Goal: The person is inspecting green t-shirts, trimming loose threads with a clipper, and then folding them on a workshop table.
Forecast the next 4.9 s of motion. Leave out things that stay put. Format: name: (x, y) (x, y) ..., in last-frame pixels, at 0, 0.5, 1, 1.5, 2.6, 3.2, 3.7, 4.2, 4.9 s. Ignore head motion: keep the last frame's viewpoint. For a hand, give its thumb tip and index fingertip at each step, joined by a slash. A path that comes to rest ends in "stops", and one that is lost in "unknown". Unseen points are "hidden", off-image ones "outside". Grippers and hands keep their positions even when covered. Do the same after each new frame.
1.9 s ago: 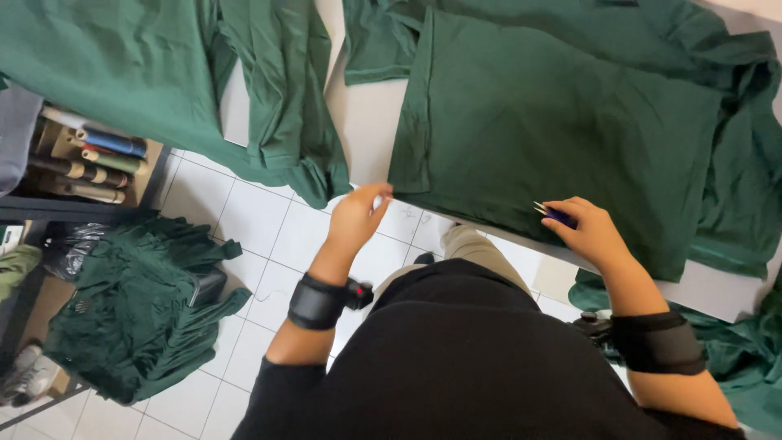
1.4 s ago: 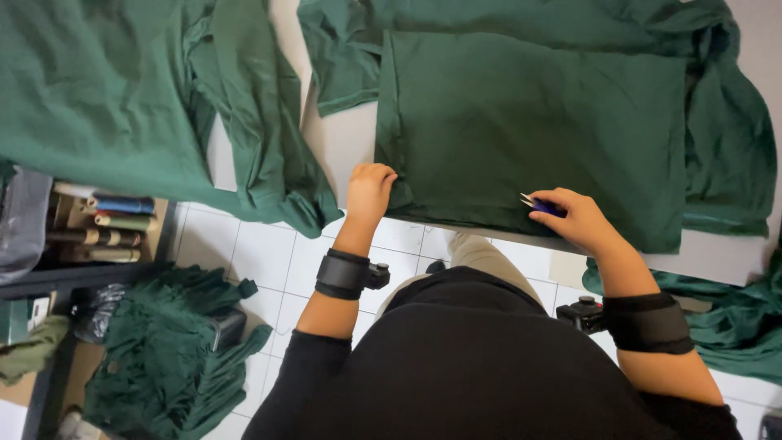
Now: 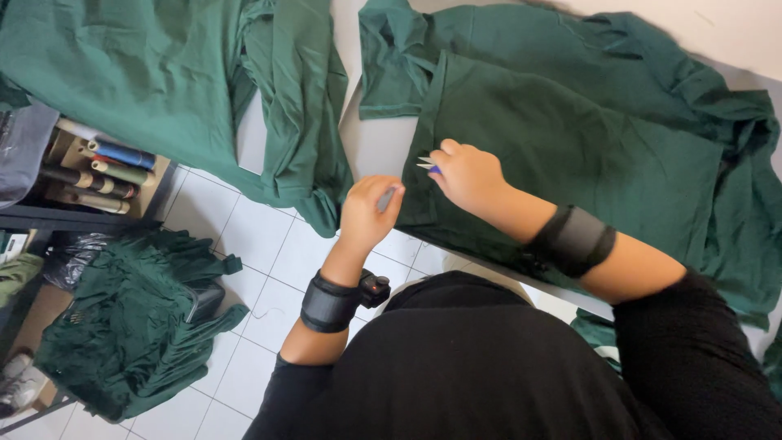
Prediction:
green long-sleeved t-shirt: (568, 147) (568, 147) (575, 145) (572, 147) (570, 150) (573, 144) (573, 144) (536, 177) (531, 166)
blue thread clipper: (433, 167) (567, 220) (571, 237) (569, 237) (418, 184) (501, 242) (658, 285) (647, 344) (777, 323)
left hand: (399, 192)/(397, 189) (374, 251)/(374, 245) (445, 213)/(447, 189) (423, 190)/(421, 186) (401, 176)/(400, 171) (388, 233)/(384, 230) (407, 203)/(409, 188) (374, 221)/(375, 222) (384, 208)/(383, 201)
right hand: (434, 176)/(439, 167) (549, 228)/(555, 209) (556, 242)/(562, 224) (555, 243)/(560, 224) (416, 196)/(416, 176) (502, 253)/(497, 236) (638, 281)/(660, 271) (629, 342)/(632, 334) (756, 326)/(776, 333)

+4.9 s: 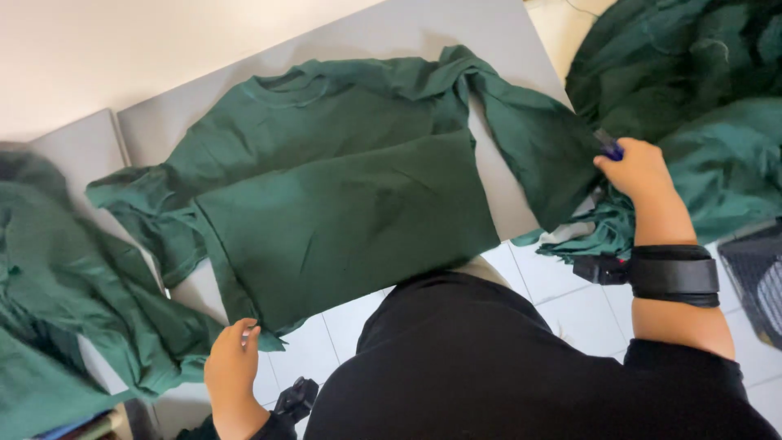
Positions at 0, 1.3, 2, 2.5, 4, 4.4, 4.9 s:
green long-sleeved t-shirt: (342, 189) (347, 197) (340, 191) (339, 184) (345, 182) (363, 173) (345, 175)
blue thread clipper: (608, 147) (474, 84) (523, 143) (584, 141) outside stops
left hand: (257, 331)/(252, 325) (313, 298)/(289, 286) (304, 291)/(282, 279) (299, 299)/(287, 302) (324, 296)/(304, 286) (321, 296)/(304, 277) (320, 317)/(313, 282)
right hand: (597, 161)/(615, 153) (474, 97)/(474, 89) (527, 160)/(508, 139) (579, 151)/(585, 141) (425, 117)/(420, 88) (405, 16)/outside (422, 213)/(428, 201)

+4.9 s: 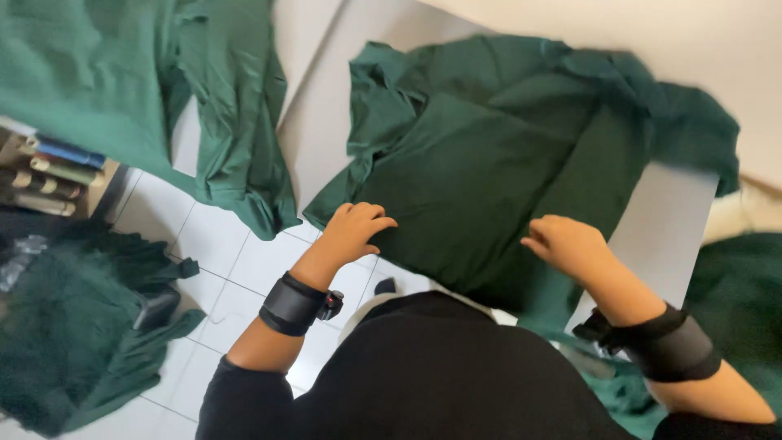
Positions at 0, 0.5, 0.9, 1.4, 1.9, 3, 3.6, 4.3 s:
green long-sleeved t-shirt: (489, 165) (471, 183) (472, 191) (461, 176) (479, 171) (514, 166) (475, 184) (511, 167)
blue thread clipper: (723, 103) (723, 103) (723, 103) (723, 103) (723, 103) (723, 103) (706, 80) (735, 79)
left hand: (376, 256)/(395, 226) (358, 241)/(397, 204) (367, 242)/(380, 237) (379, 246)/(380, 237) (388, 261)/(401, 245) (398, 216)/(402, 209) (377, 235)/(385, 229) (409, 227)/(419, 222)
right hand: (526, 243)/(537, 237) (517, 303)/(520, 290) (503, 289)/(517, 293) (416, 255)/(418, 237) (472, 274)/(470, 249) (745, 126)/(732, 118) (701, 102)/(710, 87) (645, 191)/(655, 179)

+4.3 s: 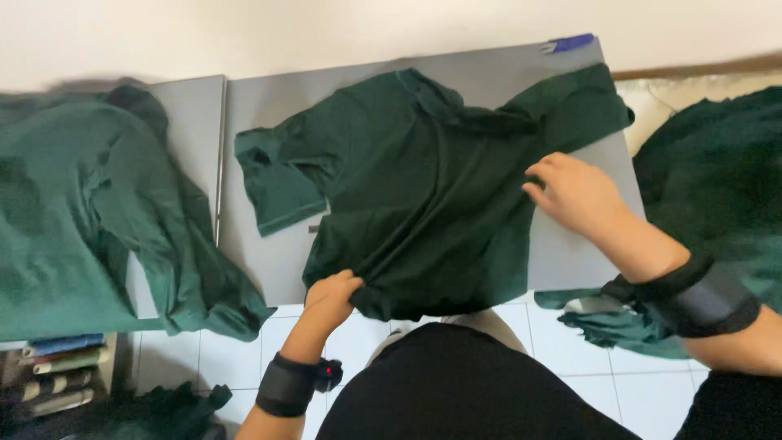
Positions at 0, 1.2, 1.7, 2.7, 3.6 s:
green long-sleeved t-shirt: (422, 202) (416, 253) (409, 275) (475, 231) (403, 250)
left hand: (353, 294)/(360, 286) (408, 306)/(411, 283) (405, 312)/(407, 285) (364, 274)/(370, 272) (86, 195)/(96, 218)
right hand: (526, 190)/(532, 175) (455, 299)/(450, 282) (464, 287)/(459, 278) (574, 208)/(548, 157) (652, 203)/(648, 176)

